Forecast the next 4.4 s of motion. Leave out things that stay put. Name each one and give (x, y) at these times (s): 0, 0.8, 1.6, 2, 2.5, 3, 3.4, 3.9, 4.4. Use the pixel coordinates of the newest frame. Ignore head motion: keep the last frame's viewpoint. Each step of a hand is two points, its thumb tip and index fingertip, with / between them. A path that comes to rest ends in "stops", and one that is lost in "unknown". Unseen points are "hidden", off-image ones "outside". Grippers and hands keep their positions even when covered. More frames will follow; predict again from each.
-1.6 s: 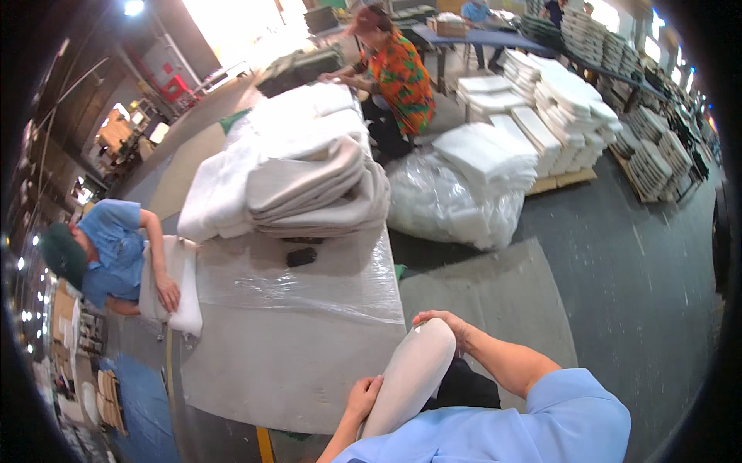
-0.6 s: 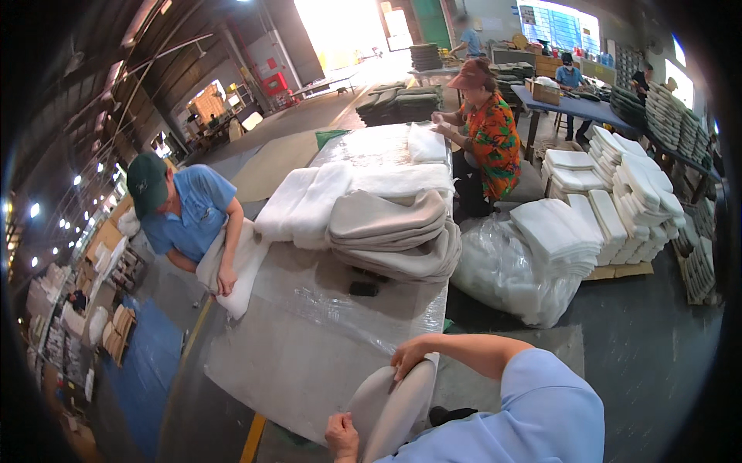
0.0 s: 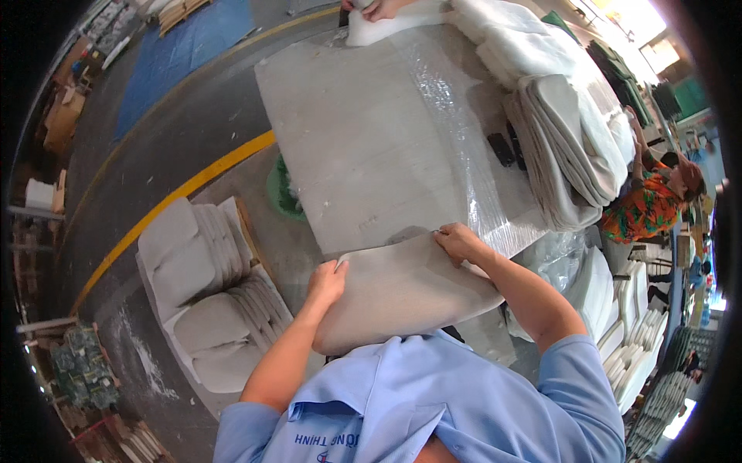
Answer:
grey fabric-covered cushion panel: (403, 289) (403, 289) (406, 295) (405, 284) (446, 139) (370, 259) (404, 276) (402, 299) (404, 298)
left hand: (347, 261)/(339, 270) (346, 260)/(338, 272) (342, 268)/(336, 273) (340, 281)/(332, 277) (305, 238)/(291, 215) (297, 208)/(329, 217) (350, 254)/(343, 251) (368, 256)/(358, 257) (366, 243)/(357, 248)
right hand: (435, 237)/(439, 237) (435, 230)/(442, 233) (440, 240)/(440, 236) (480, 264)/(495, 253) (524, 218)/(521, 175) (458, 305)/(453, 255) (426, 313)/(407, 292) (427, 249)/(425, 234) (425, 237)/(427, 236)

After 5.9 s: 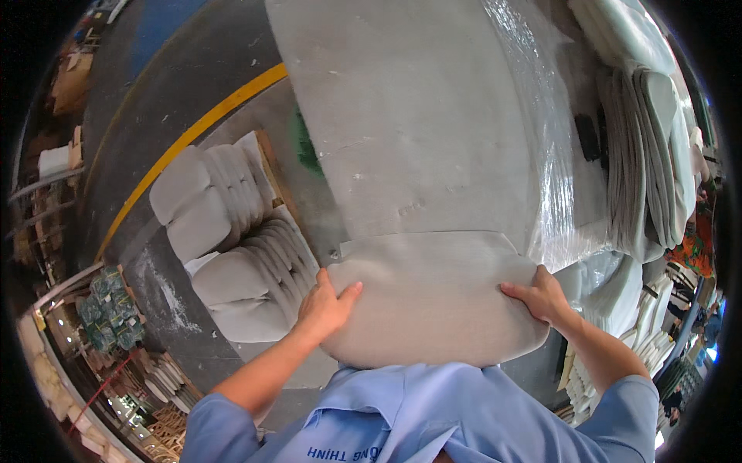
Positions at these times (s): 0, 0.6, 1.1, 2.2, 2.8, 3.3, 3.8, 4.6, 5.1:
grey fabric-covered cushion panel: (431, 301) (432, 298) (423, 280) (424, 298) (433, 290) (440, 297) (435, 298) (435, 279) (464, 233)
left hand: (359, 286)/(321, 273) (344, 248)/(337, 264) (348, 240)/(335, 228) (428, 221)/(418, 221) (389, 231)/(375, 229) (328, 300)/(319, 288) (335, 284)/(322, 282) (335, 203)/(338, 210) (364, 31)/(410, 41)
right hand: (503, 286)/(529, 276) (496, 253)/(510, 259) (491, 236)/(497, 223) (445, 227)/(445, 223) (477, 218)/(479, 213) (532, 284)/(537, 273) (516, 278)/(519, 289) (529, 242)/(523, 248) (449, 357)/(480, 326)

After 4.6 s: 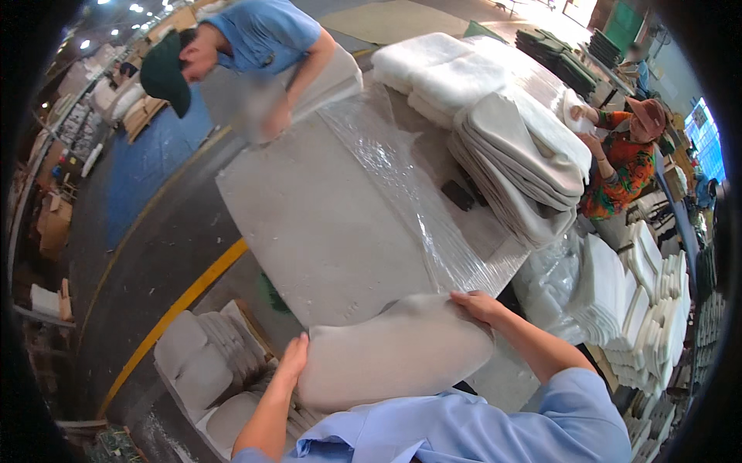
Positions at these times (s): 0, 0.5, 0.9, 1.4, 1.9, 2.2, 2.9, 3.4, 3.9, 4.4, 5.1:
grey fabric-covered cushion panel: (394, 354) (379, 303) (387, 300) (419, 293) (419, 289) (405, 295) (403, 301) (408, 282) (413, 285) (415, 279) (418, 280)
left hand: (304, 325)/(310, 333) (284, 207)/(311, 205) (320, 222)/(340, 204) (390, 242)/(374, 218) (371, 216)/(370, 215) (354, 157)/(363, 160) (429, 182)/(430, 194) (373, 180)/(394, 182) (387, 174)/(384, 168) (389, 174)/(395, 171) (418, 126)/(442, 146)
right hand: (449, 293)/(455, 302) (414, 391)/(430, 362) (410, 353)/(411, 346) (376, 197)/(374, 189) (381, 206)/(371, 196) (370, 204)/(367, 203) (384, 226)/(383, 223) (412, 168)/(396, 174) (403, 156)/(384, 154) (413, 193)/(406, 178) (403, 207)/(399, 207)

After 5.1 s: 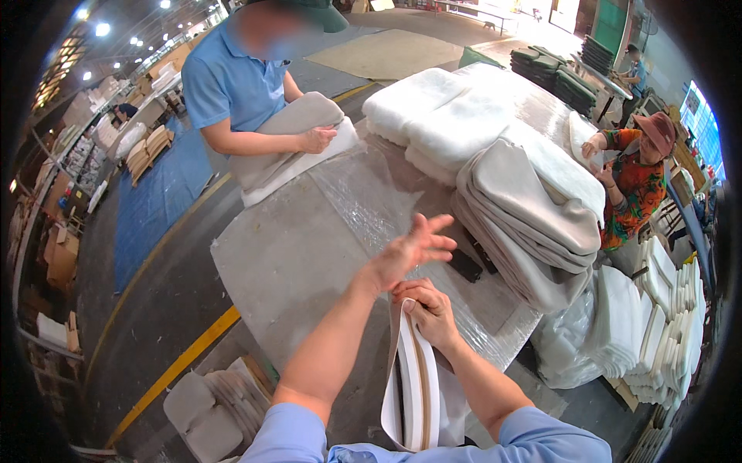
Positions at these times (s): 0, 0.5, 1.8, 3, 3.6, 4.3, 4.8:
grey fabric-covered cushion panel: (420, 380) (413, 387) (382, 391) (423, 399) (429, 407) (434, 409) (440, 407)
left hand: (414, 212)/(445, 221) (399, 235)/(437, 237) (312, 435)/(303, 410) (449, 343)/(455, 314) (464, 346)/(469, 317) (470, 351)/(482, 328) (489, 332)/(493, 319)
right hand: (402, 301)/(398, 300) (402, 313)/(399, 310) (501, 340)/(466, 338) (485, 326)/(483, 317) (481, 330)/(482, 323) (488, 314)/(488, 316) (494, 332)/(494, 330)

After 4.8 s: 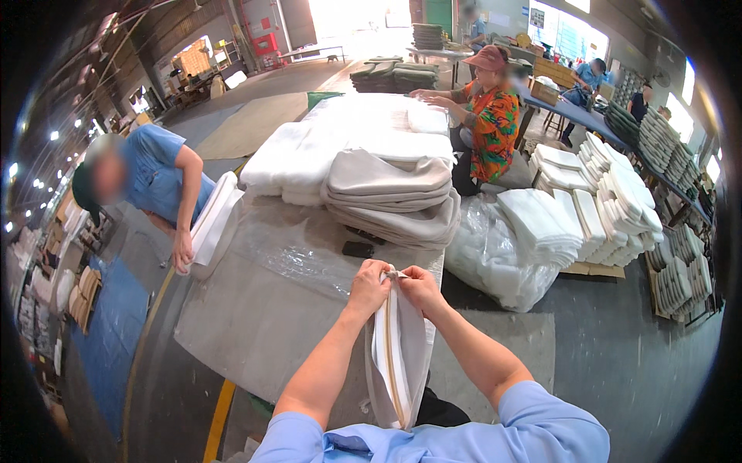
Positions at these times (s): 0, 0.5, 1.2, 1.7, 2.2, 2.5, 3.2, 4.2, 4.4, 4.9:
grey fabric-covered cushion panel: (395, 353) (394, 354) (391, 352) (386, 353) (385, 348) (385, 349) (380, 347) (383, 342) (377, 337) (371, 346)
left hand: (389, 276)/(386, 266) (384, 269)/(384, 268) (372, 277)/(372, 275) (365, 281)/(364, 278) (364, 282)/(363, 280) (365, 282)/(364, 280) (367, 280)/(369, 272) (364, 282)/(365, 279) (359, 280)/(360, 278) (354, 287)/(354, 283)
right hand: (394, 276)/(395, 275) (392, 274)/(393, 283) (393, 248)/(381, 261) (369, 256)/(364, 273) (375, 255)/(363, 282) (374, 259)/(363, 284) (377, 264)/(368, 270) (377, 309)/(375, 300) (377, 289)/(373, 292) (362, 263)/(349, 274)

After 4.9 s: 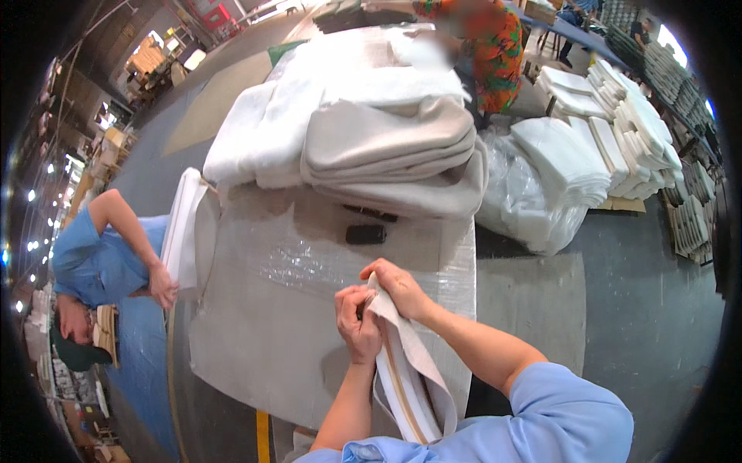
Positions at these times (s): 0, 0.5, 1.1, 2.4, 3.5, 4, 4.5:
grey fabric-covered cushion panel: (408, 373) (404, 370) (371, 442) (358, 427) (356, 424) (399, 385) (400, 371)
left hand: (373, 301)/(372, 296) (353, 297)/(357, 291) (347, 456)/(299, 398) outside outside (389, 445)/(376, 427) (378, 431)/(401, 422)
right hand: (378, 266)/(363, 278) (385, 238)/(360, 256) (301, 398)/(306, 371) (410, 335)/(400, 343) (368, 346)/(371, 344) (374, 287)/(354, 268) (369, 310)/(349, 264)

